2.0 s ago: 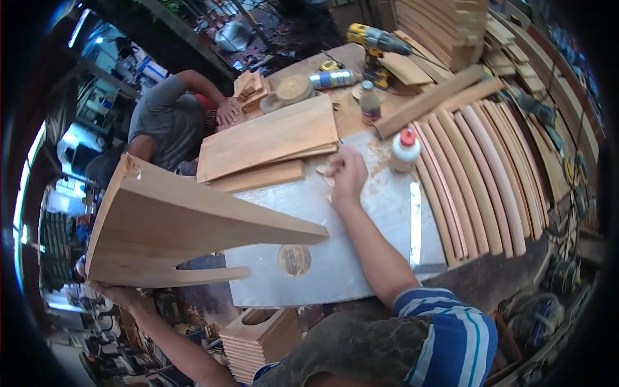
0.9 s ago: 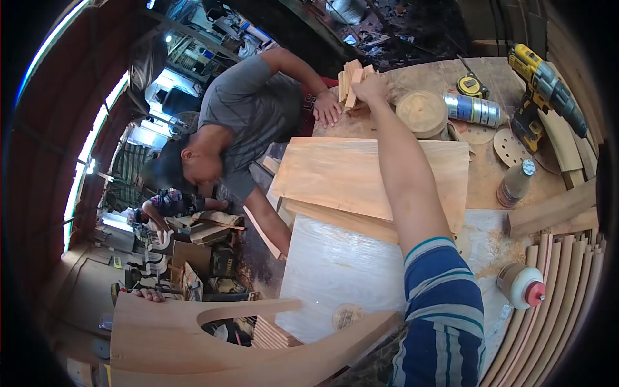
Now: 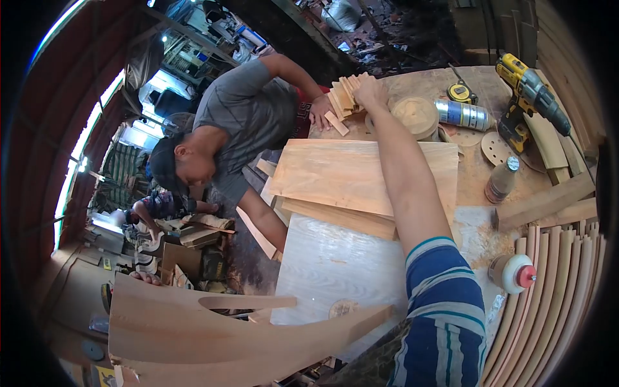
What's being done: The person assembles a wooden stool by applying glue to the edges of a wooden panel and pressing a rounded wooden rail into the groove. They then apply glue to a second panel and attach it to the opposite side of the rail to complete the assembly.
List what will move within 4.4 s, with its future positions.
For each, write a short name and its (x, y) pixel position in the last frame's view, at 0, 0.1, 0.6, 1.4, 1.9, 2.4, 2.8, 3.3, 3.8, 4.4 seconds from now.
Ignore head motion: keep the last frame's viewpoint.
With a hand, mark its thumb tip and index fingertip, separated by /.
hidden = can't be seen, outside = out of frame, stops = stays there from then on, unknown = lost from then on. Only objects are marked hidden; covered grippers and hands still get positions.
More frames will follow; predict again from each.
arched wooden stool panel: (198, 334) (200, 333) (209, 271) (156, 354) (147, 360) (137, 351) (135, 347) (139, 343) (136, 343) (130, 329)
short thin wooden strip: hidden hidden (346, 194) hidden (111, 320) (112, 317) (112, 313) (115, 310) (115, 309) (115, 297)
short thin wooden strip: hidden hidden (363, 187) hidden (97, 322) (96, 321) (98, 316) (107, 315) (109, 314) (109, 303)
left hand: (127, 294)/(131, 278) (127, 291)/(131, 276) (126, 282)/(127, 271) (130, 327)/(129, 303) (127, 338)/(114, 303) (126, 334)/(110, 297) (129, 329)/(106, 301) (135, 317)/(108, 298) (134, 315)/(106, 297) (129, 312)/(108, 291)
right hand: (358, 81)/(364, 84) (357, 82)/(365, 86) (365, 202)/(377, 191) unknown

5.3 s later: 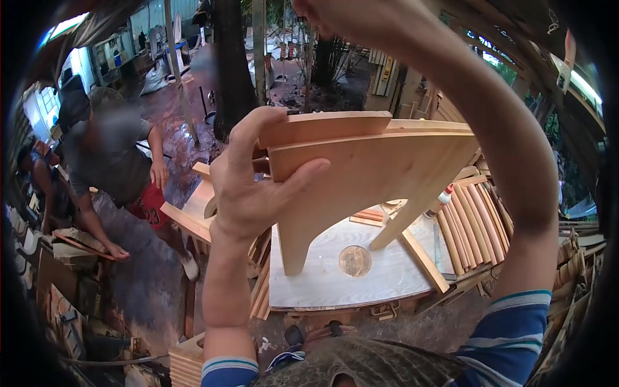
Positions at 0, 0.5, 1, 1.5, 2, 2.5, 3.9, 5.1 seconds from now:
arched wooden stool panel: (358, 182) (337, 196) (377, 188) (400, 183) (402, 193) (399, 184) (400, 178) (404, 190)
short thin wooden strip: (324, 126) (320, 118) (311, 119) (301, 120) (318, 124) (316, 122) (304, 112) (328, 131)
short thin wooden strip: (294, 80) (272, 70) (417, 111) (503, 160) (428, 127) (421, 124) (436, 128) (435, 132)
left hand: (322, 167)/(279, 111) (300, 145)/(274, 100) unknown
right hand: (271, 34)/(275, 29) (274, 91)/(287, 91) unknown

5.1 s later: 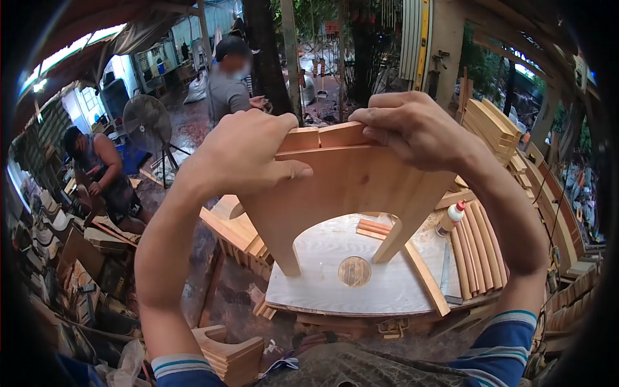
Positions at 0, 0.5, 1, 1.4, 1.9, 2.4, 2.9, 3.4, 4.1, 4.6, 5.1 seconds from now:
arched wooden stool panel: (343, 192) (337, 189) (342, 182) (339, 184) (333, 181) (329, 179) (316, 192) (318, 188) (314, 188) (318, 191) (321, 187)
short thin wooden strip: (288, 141) (289, 136) (293, 130) (293, 129) (298, 127) (303, 125) (259, 131) (268, 131) stops
short thin wooden strip: (353, 134) (348, 131) (355, 127) (352, 127) (357, 126) stops
long curved wooden bar: (425, 275) (425, 275) (425, 275) (425, 275) (425, 275) (425, 275) (425, 275) (416, 272) (518, 231) (233, 140) (260, 120)
left hand: (301, 173)/(280, 139) (303, 166)/(280, 134) (302, 159)/(281, 130) (304, 164)/(279, 130) (289, 163)/(286, 129) (292, 162)/(277, 127) (272, 166)/(220, 118) (266, 175)/(263, 166) (267, 178)/(262, 167) (267, 181)/(262, 172) (267, 183)/(262, 172)
right hand: (371, 129)/(356, 118) (356, 125)/(349, 120) (333, 81)/(321, 99) (336, 100)/(345, 120) (253, 72)/(253, 80) (246, 41)/(252, 54) (238, 100)/(252, 116) (421, 255)/(435, 237) (510, 241)/(526, 225) (280, 122)/(260, 92) (271, 104)/(266, 83)

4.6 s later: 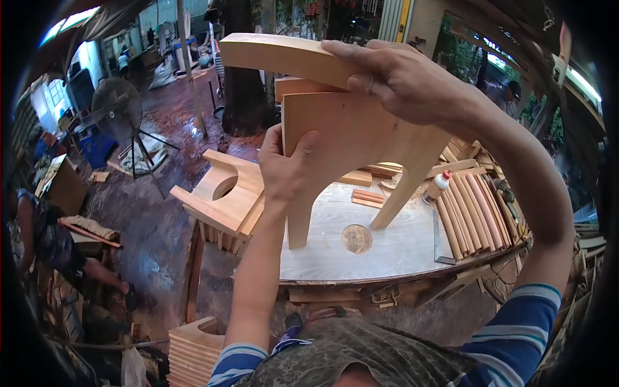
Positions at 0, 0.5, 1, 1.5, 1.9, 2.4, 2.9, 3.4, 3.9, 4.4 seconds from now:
arched wooden stool panel: (363, 145) (366, 142) (365, 141) (362, 142) (366, 139) (372, 140) (393, 140) (386, 141) (385, 139) (393, 136)
long curved wooden bar: (353, 73) (377, 62) (361, 68) (213, 75) (259, 91) outside (475, 45) (374, 25) (365, 52) (507, 119)
left hand: (318, 134)/(301, 128) (317, 135)/(301, 129) (316, 135)/(300, 127) (316, 132)/(301, 124) (319, 134)/(302, 124) (319, 134)/(303, 126) (322, 111)/(294, 90) (316, 114)/(285, 95) (317, 112)/(285, 94) (324, 105)/(291, 56)
right hand: (357, 73)/(334, 44) (349, 56)/(332, 39) (332, 63)/(313, 42) (256, 31)/(241, 20) (224, 54)/(213, 43) (395, 14)/outside (457, 32)/(442, 0) (377, 40)/(352, 20) (370, 46)/(344, 26) (511, 111)/(510, 86)

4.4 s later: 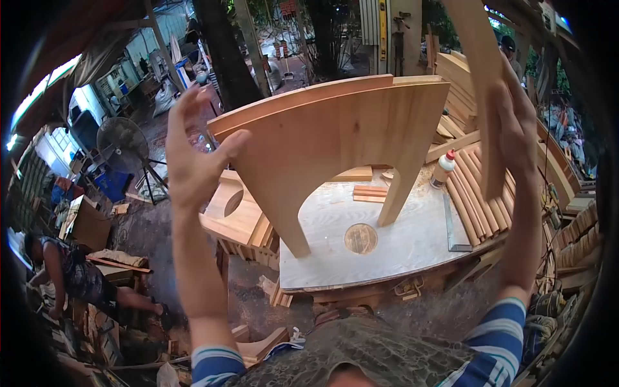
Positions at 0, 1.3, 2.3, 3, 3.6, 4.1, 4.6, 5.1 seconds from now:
arched wooden stool panel: (339, 143) (363, 142) (393, 126) (392, 131) (415, 123) (433, 117) (405, 127) (395, 133)
long curved wooden bar: (486, 87) (443, 240) (426, 232) (426, 232) (426, 232) (426, 232) (469, 193) (494, 84)
left hand: (249, 134)/(207, 94) (326, 117)/(309, 85) (363, 123)/(337, 81) (364, 121)/(338, 80) (412, 92)/(406, 53) (406, 88)/(404, 60) (406, 101)/(408, 59) (406, 103)/(404, 61)
right hand: (491, 74)/(485, 41) (444, 238)/(455, 224) (407, 156)/(404, 156) (437, 68)/(426, 60) (434, 70)/(421, 62) (428, 209)/(439, 187) (470, 192)/(473, 169) (456, 45)/(434, 26)

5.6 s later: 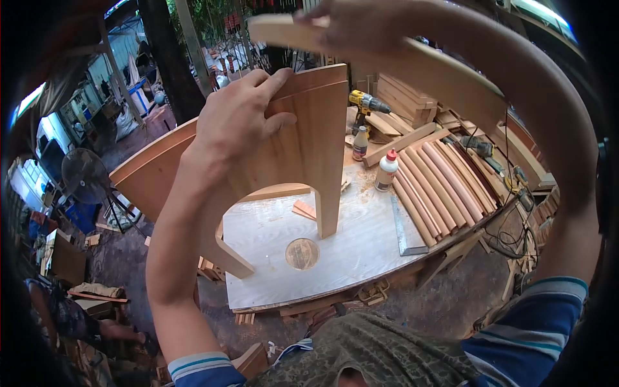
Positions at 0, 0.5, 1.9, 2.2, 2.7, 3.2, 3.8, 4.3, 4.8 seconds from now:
arched wooden stool panel: (261, 160) (260, 160) (241, 173) (244, 172) (261, 165) (260, 168) (284, 157) (276, 158) (266, 163)
long curved wooden bar: (387, 56) (380, 35) (359, 37) (331, 55) (392, 44) (346, 34) (392, 87) (373, 92) (358, 89)
left hand: (286, 115)/(284, 69) (286, 118)/(287, 71) (233, 155)/(212, 128) (230, 148)/(211, 125) (240, 152)/(214, 126) (245, 157)/(215, 126) (253, 155)/(217, 126) (249, 154)/(216, 126) (252, 153)/(212, 124)
right hand: (334, 34)/(307, 24) (327, 25)/(300, 14) (260, 43)/(242, 28) (259, 54)/(240, 46) (324, 18)/outside (314, 50)/(292, 40) (390, 58)/(388, 40) (374, 78)/(370, 57) (363, 81)/(361, 57)

